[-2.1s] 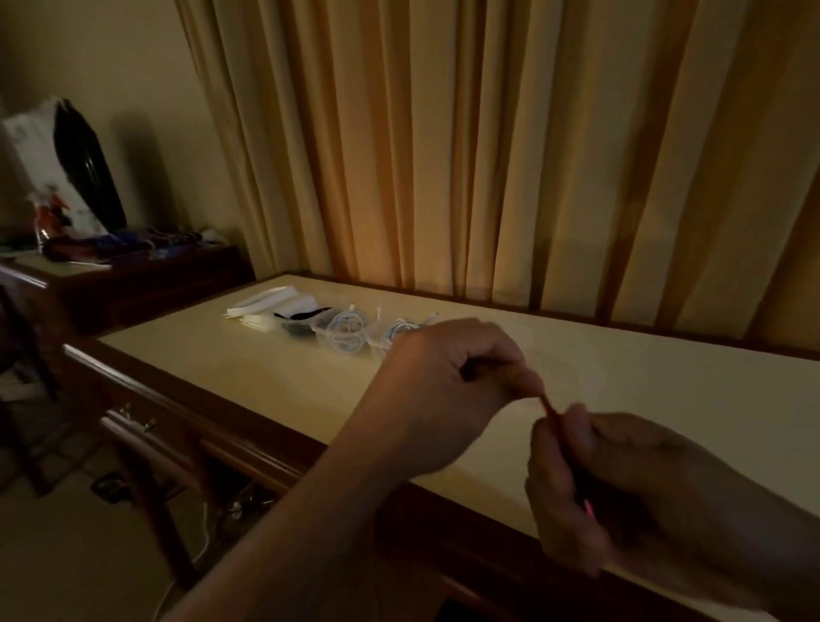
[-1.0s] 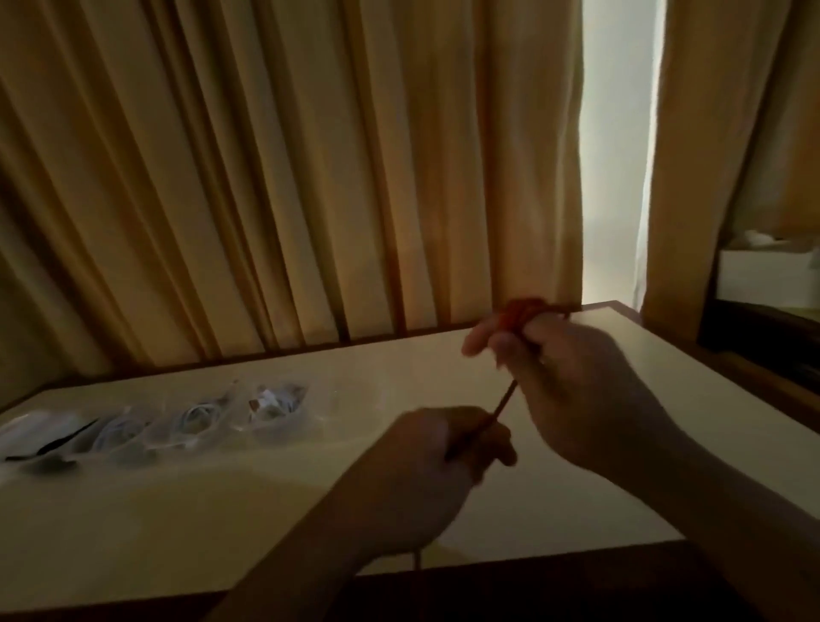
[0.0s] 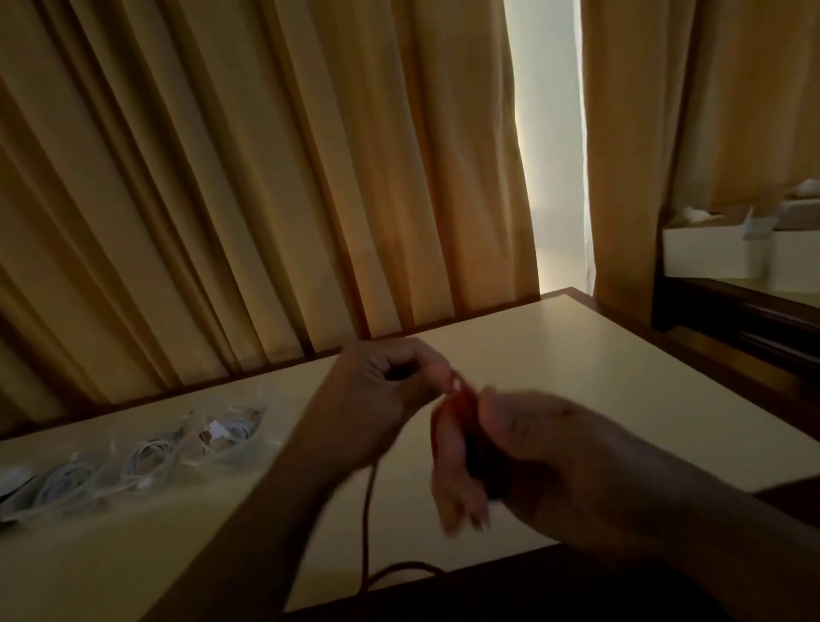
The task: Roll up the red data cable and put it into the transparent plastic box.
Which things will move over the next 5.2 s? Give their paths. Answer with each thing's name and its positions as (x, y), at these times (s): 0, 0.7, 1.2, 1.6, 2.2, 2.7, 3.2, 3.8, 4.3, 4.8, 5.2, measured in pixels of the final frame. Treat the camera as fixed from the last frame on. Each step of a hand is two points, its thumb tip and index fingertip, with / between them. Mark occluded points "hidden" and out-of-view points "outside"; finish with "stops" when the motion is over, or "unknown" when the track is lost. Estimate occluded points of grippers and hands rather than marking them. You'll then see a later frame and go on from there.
red data cable: (459, 423) (478, 434) (482, 460) (491, 368) (521, 341) (509, 341) (633, 335) (518, 357) (545, 338) (511, 343) (522, 292)
left hand: (453, 354)/(458, 379) (445, 377)/(463, 386) (440, 379)/(454, 393) (494, 506)/(514, 464) (381, 433)/(398, 434) (469, 376)/(492, 420) (309, 392)/(321, 407) (476, 348)/(467, 314) (461, 362)/(470, 341) (507, 392)/(510, 409) (504, 420)/(528, 451)
right hand: (466, 383)/(438, 452) (471, 396)/(460, 479) (475, 431)/(473, 499) (461, 424)/(450, 407) (494, 396)/(505, 383) (475, 368)/(491, 360) (592, 345)/(625, 367) (486, 371)/(498, 395) (516, 367)/(528, 379) (486, 375)/(480, 392) (486, 329)/(470, 344)

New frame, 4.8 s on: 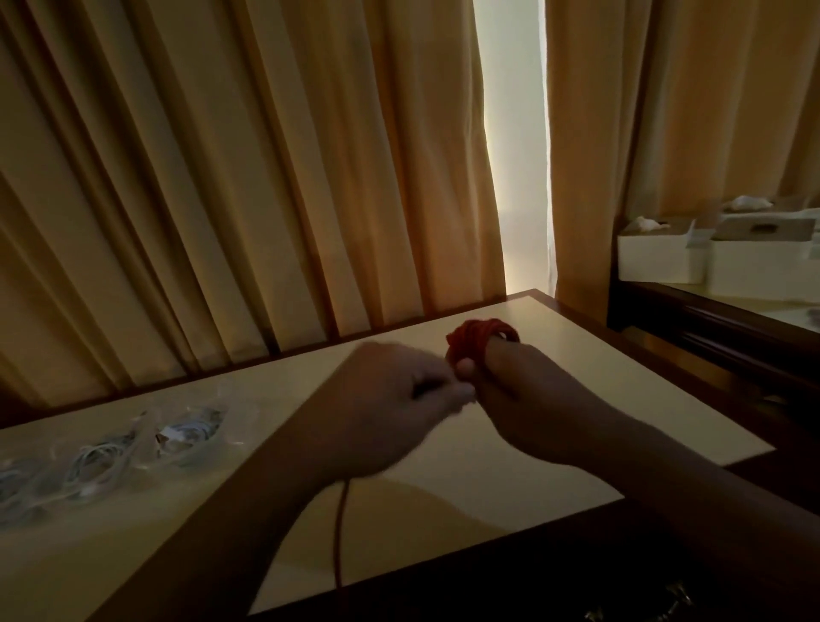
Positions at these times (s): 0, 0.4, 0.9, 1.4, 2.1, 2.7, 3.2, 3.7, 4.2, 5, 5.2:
red data cable: (477, 339) (488, 289) (477, 327) (458, 401) (412, 358) (422, 368) (379, 356) (399, 364) (405, 366) (406, 358) (412, 351)
left hand: (472, 386)/(475, 403) (469, 413)/(492, 443) (464, 434)/(487, 460) (449, 422)/(460, 434) (397, 315)/(413, 322) (408, 325)/(424, 332) (349, 323)/(376, 345) (367, 324)/(395, 349) (377, 327)/(399, 337) (401, 365)/(408, 353) (394, 364)/(411, 352)
right hand: (453, 370)/(446, 387) (452, 324)/(437, 339) (442, 369)/(438, 371) (450, 373)/(442, 414) (405, 298)/(408, 366) (408, 316)/(393, 350) (389, 375)/(391, 347) (427, 326)/(418, 330) (394, 347)/(391, 363) (417, 328)/(396, 339) (420, 323)/(402, 332)

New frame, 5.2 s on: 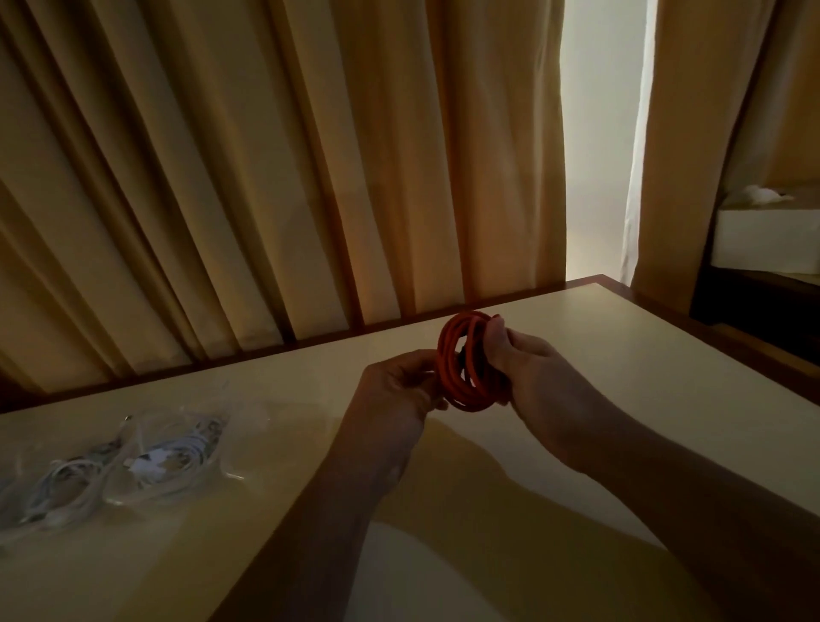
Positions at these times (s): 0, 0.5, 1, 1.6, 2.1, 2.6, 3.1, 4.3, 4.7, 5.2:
red data cable: (471, 362) (473, 361) (467, 369) (477, 358) (482, 359) (465, 361) (273, 390) (275, 391) (284, 391) (294, 383)
left hand: (444, 376)/(468, 361) (454, 362)/(467, 351) (442, 355)/(458, 340) (451, 353)/(462, 322) (458, 349)/(460, 334) (407, 323)/(430, 328) (239, 354)/(263, 334) (241, 360)/(247, 327) (256, 358)/(268, 334) (264, 351)/(287, 343)
right hand: (488, 326)/(458, 334) (489, 331)/(462, 333) (477, 336)/(451, 340) (492, 331)/(463, 352) (482, 327)/(469, 353) (476, 325)/(457, 345) (283, 350)/(284, 368) (297, 381)/(275, 379) (276, 385)/(255, 340) (289, 364)/(292, 332)

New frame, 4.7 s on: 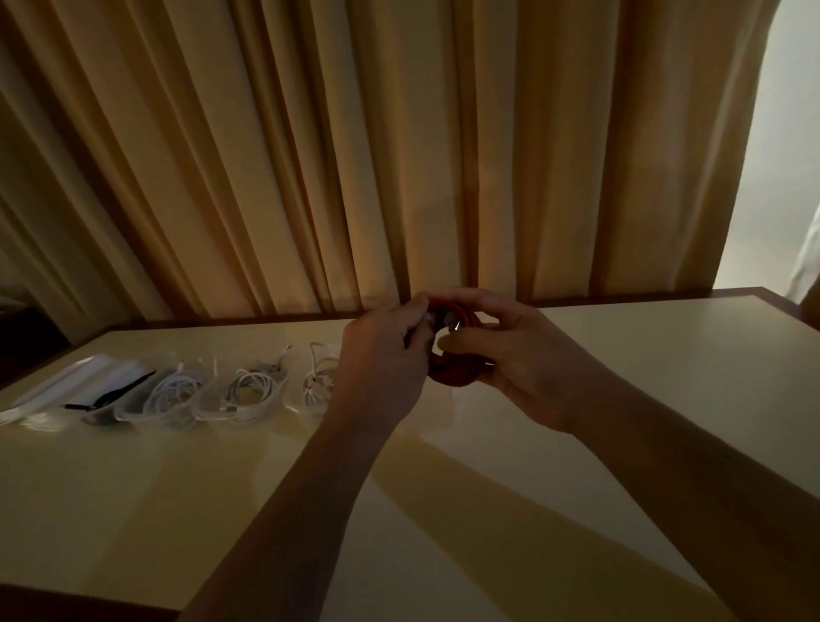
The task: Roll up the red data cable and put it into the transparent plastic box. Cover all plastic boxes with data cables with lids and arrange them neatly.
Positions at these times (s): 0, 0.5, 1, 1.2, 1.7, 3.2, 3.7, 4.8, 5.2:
red data cable: (452, 346) (458, 341) (467, 329) (469, 354) (412, 362) (415, 387) stops
white plastic lid: (58, 389) (58, 389) (58, 389) (58, 389) (58, 389) (58, 389) (58, 389) (52, 377) (51, 305)
left hand: (426, 314)/(435, 294) (434, 309)/(450, 305) (452, 298)/(461, 302) (442, 335)/(447, 306) (402, 329)/(418, 326) (347, 394)/(357, 351) (297, 354)/(293, 327) (47, 388)/(20, 387) (37, 323)/(45, 318)
right hand: (448, 340)/(433, 297) (455, 323)/(461, 296) (472, 301)/(475, 286) (509, 283)/(508, 284) (455, 330)/(439, 327) (431, 408)/(421, 354) (358, 355)/(361, 338) (80, 339)/(110, 336) (64, 279)/(86, 287)

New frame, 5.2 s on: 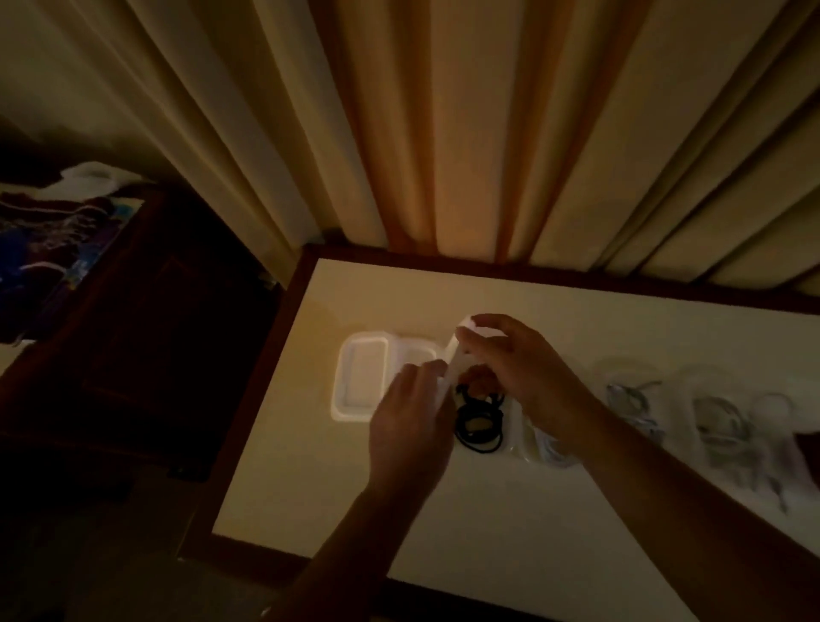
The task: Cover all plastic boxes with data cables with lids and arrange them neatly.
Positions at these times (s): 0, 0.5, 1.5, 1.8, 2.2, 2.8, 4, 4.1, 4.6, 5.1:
white plastic lid: (454, 362) (475, 391) (474, 398) (479, 392) stops
white plastic lid: (364, 376) (364, 376) (364, 376) (368, 375) (370, 366) (584, 404) (569, 411) (569, 412) (572, 421) (567, 421)
left hand: (447, 384)/(444, 372) (481, 447)/(481, 409) (426, 386)/(406, 347) (383, 386)/(336, 378) (374, 381)/(335, 363) (615, 473)/(599, 426) (558, 453)/(540, 380) (562, 451)/(542, 380) (546, 417)/(541, 367) (546, 437)/(538, 373)
right hand: (460, 328)/(463, 322) (509, 374)/(503, 347) (481, 425)/(496, 373) (468, 424)/(466, 371) (461, 420)/(467, 363) (620, 390)/(604, 378) (576, 445)/(577, 373) (577, 447)/(575, 379) (577, 468)/(578, 388) (569, 459)/(572, 379)

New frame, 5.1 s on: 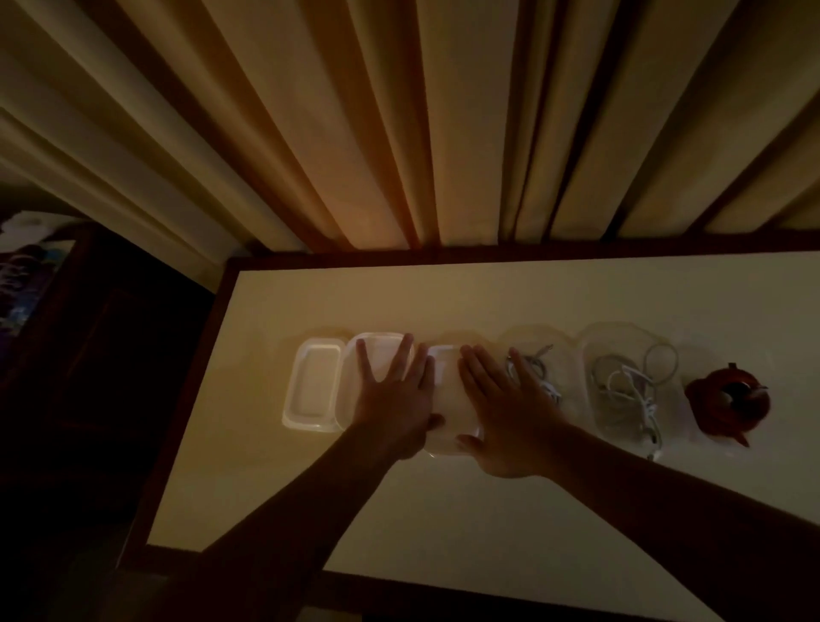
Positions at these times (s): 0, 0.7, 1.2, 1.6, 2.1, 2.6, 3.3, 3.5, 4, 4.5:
white plastic lid: (315, 383) (311, 393) (447, 375) (539, 389) (546, 394) (545, 394) (535, 386) stops
white plastic lid: hidden hidden (287, 386) (287, 386) (287, 386) (287, 386) (285, 392) (260, 385) (620, 363) (626, 348)
left hand: (443, 416)/(433, 354) (310, 413)/(273, 398) (461, 436)/(454, 412) (539, 421)/(534, 361) (542, 432)/(530, 366) (521, 393)/(499, 343) (296, 417)/(249, 419) (267, 405)/(222, 392) (654, 442)/(631, 360) (670, 402)/(648, 352)
right hand: (456, 435)/(462, 356) (374, 424)/(389, 373) (451, 376)/(460, 365) (579, 383)/(593, 371) (561, 429)/(571, 353) (555, 426)/(573, 351) (400, 417)/(403, 377) (383, 384)/(386, 367) (680, 354)/(652, 329) (676, 350)/(678, 319)

